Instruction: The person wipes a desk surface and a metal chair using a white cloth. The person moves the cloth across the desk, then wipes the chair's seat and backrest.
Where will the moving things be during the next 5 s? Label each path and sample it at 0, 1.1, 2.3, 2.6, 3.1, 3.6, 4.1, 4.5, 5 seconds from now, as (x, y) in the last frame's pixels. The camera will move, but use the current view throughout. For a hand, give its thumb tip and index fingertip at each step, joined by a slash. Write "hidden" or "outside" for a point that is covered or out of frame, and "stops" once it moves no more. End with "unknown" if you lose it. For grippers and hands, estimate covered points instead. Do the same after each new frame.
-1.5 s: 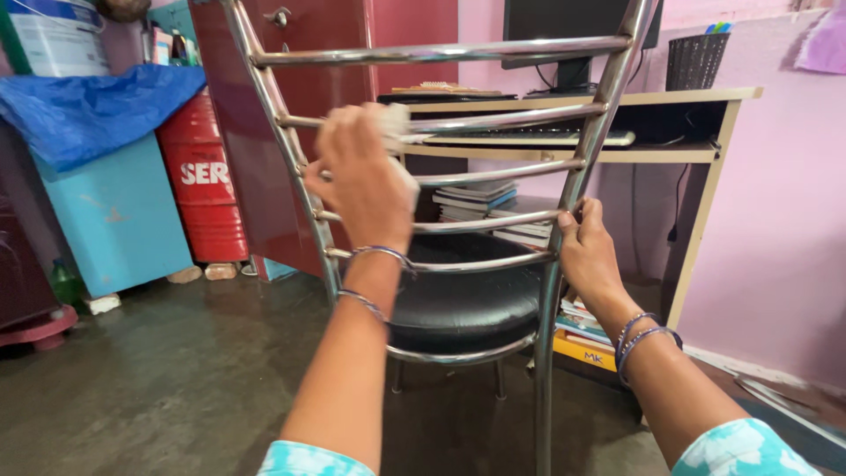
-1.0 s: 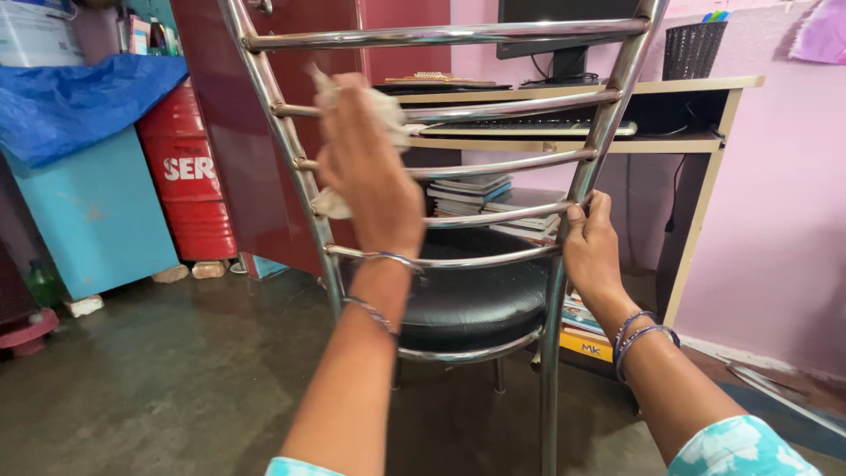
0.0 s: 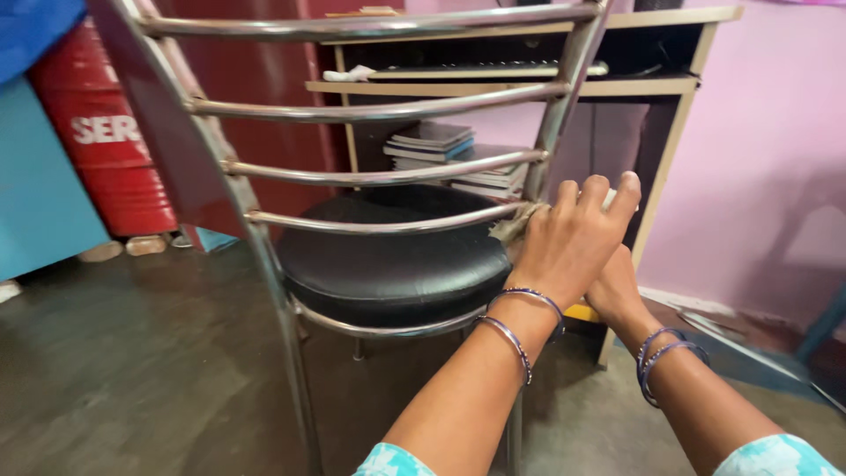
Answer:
white cloth: (518, 222) (584, 263) (683, 26) outside outside outside outside outside outside
metal chair with black seat: (390, 225) (389, 241) (389, 241) (389, 241) (389, 241) (386, 237) (393, 226) (394, 204) (389, 204)
left hand: (606, 220)/(626, 176) (585, 276)/(579, 249) (683, 45)/(666, 13) outside outside outside outside outside outside
right hand: (563, 256)/(568, 246) (600, 292)/(597, 275) (698, 51)/(702, 19) outside outside outside outside outside outside

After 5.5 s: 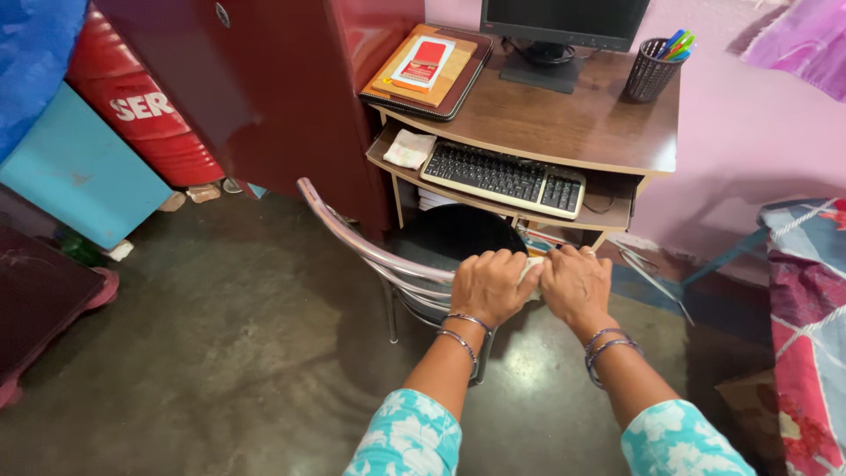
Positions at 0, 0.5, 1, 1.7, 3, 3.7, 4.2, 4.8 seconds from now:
white cloth: (531, 272) (479, 273) (368, 241) (329, 208) (313, 183) (315, 185) (336, 213) (386, 245)
metal chair with black seat: (443, 275) (443, 277) (450, 292) (445, 295) (433, 292) (433, 295) (445, 293) (470, 289)
left hand: (540, 268)/(518, 276) (485, 273)/(469, 278) (370, 231)/(363, 235) (340, 222)/(329, 193) (315, 191)/(301, 170) (316, 192)/(295, 169) (338, 220)/(319, 187) (388, 251)/(378, 220)
right hand: (547, 263)/(551, 263) (505, 265)/(511, 270) (393, 237)/(402, 243) (346, 227)/(372, 249) (361, 229)/(373, 251) (360, 231)/(373, 251) (366, 228)/(377, 247) (482, 228)/(487, 230)

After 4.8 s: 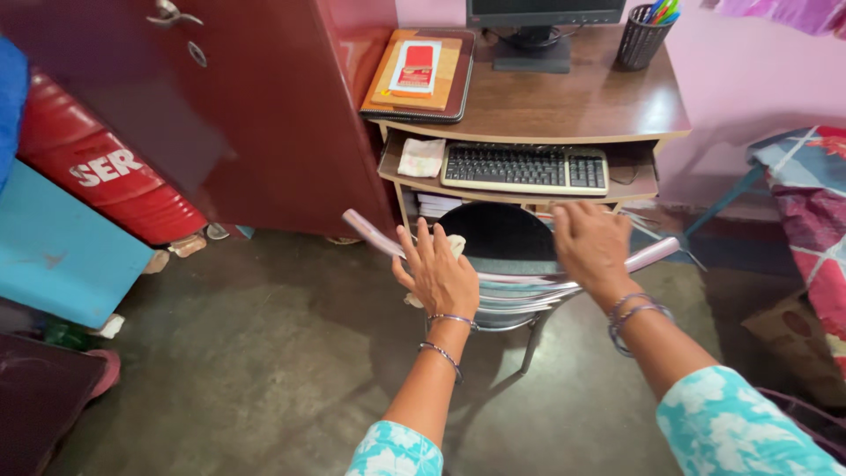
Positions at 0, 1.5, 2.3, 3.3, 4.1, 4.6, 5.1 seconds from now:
white cloth: (452, 249) (567, 266) (596, 264) hidden (391, 234) (368, 261) (383, 236)
metal chair with black seat: (500, 278) (534, 272) (499, 267) (462, 258) (457, 263) (430, 257) (434, 263)
left hand: (455, 255)/(437, 224) (579, 264)/(551, 270) (604, 263)/(580, 268) (530, 250)/(513, 266) (390, 212)/(384, 228) (443, 251)/(434, 261) (389, 216)/(380, 233)
right hand: (557, 211)/(557, 213) (622, 223)/(626, 205) (630, 233)/(629, 216) (555, 242)/(560, 252) (572, 249)/(597, 225) (542, 263)/(603, 271) (543, 264)/(603, 265)

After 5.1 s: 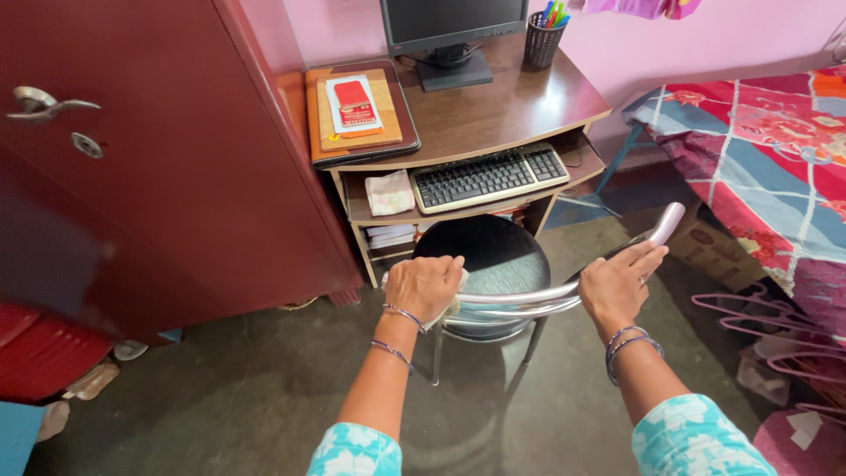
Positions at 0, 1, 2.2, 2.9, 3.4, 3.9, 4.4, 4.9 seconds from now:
white cloth: (456, 284) (595, 288) (634, 159) (591, 180) (580, 235) (543, 269) (521, 289) (482, 284)
metal chair with black seat: (486, 294) (528, 295) (562, 264) (562, 264) (561, 263) (536, 283) (508, 301) (482, 289)
left hand: (460, 261)/(447, 282) (661, 236)/(639, 255) (625, 141)/(609, 158) (582, 173)/(560, 185) (561, 255)/(535, 258) (544, 283)/(505, 285) (490, 296)/(445, 293) (445, 295)/(421, 286)
right hand: (601, 260)/(656, 244) (691, 229)/(683, 216) (643, 163)/(618, 155) (599, 185)/(576, 184) (583, 233)/(558, 234) (552, 269)/(525, 262) (529, 289)/(503, 277) (484, 282)/(462, 275)

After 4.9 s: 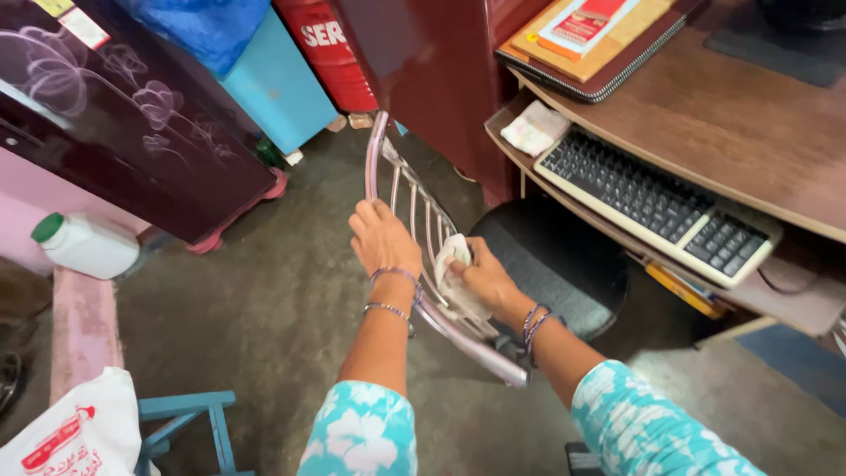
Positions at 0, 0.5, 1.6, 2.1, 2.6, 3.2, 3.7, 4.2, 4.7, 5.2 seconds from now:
white cloth: (455, 268) (430, 234) (405, 199) (404, 185) (404, 189) (408, 198) (420, 276) (434, 292) (451, 310) (474, 334)
metal chair with black seat: (463, 278) (461, 282) (445, 278) (439, 276) (439, 278) (437, 282) (445, 291) (451, 294) (465, 282) (479, 286)
left hand: (395, 234)/(377, 207) (388, 214)/(374, 177) (393, 196)/(375, 157) (391, 189)/(373, 154) (388, 190)/(372, 155) (389, 193)/(372, 156) (384, 192)/(372, 155) (394, 221)/(364, 198) (414, 252)/(371, 218) (417, 260)/(379, 226)
right hand: (447, 265)/(457, 250) (430, 229)/(424, 214) (388, 204)/(388, 207) (389, 189)/(383, 197) (386, 194)/(382, 203) (394, 204)/(387, 209) (398, 245)/(405, 240) (395, 257)/(398, 257) (411, 286)/(410, 288) (440, 317)/(435, 309)

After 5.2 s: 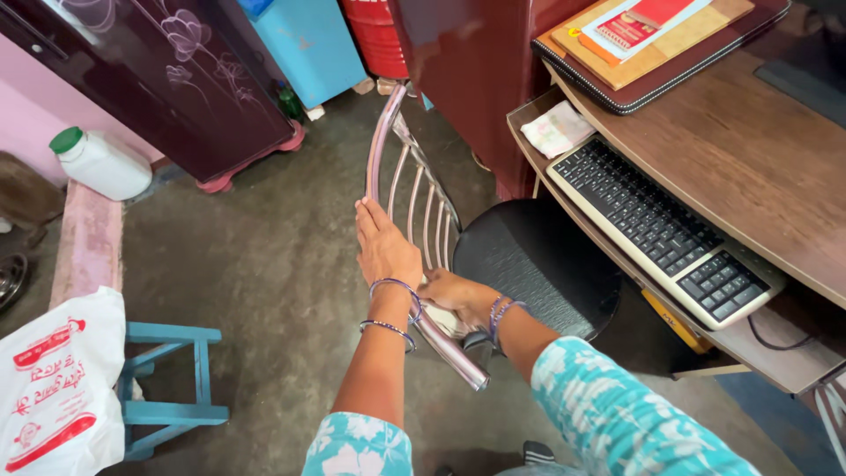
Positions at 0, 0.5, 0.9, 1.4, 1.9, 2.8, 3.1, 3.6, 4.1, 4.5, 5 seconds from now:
white cloth: (443, 316) (434, 298) (396, 192) (395, 177) (389, 206) (395, 226) (390, 175) (392, 172) (422, 283) (441, 287) (419, 251)
metal chair with black seat: (456, 271) (452, 262) (439, 265) (429, 254) (434, 262) (438, 263) (428, 262) (426, 262) (438, 263) (445, 269) (437, 266)
left hand: (396, 236)/(363, 195) (410, 239)/(366, 197) (399, 233)/(362, 194) (398, 240)/(357, 193) (393, 227)/(353, 188) (378, 201)/(346, 164) (385, 203)/(345, 164) stops
right hand: (412, 294)/(411, 285) (396, 267)/(395, 265) (389, 193)/(389, 200) (392, 159)/(387, 168) (378, 209)/(377, 216) (374, 216)/(375, 217) (384, 166)/(379, 176) (385, 170)/(385, 174) (391, 250)/(387, 246) (422, 269)/(439, 263) (395, 242)/(413, 237)

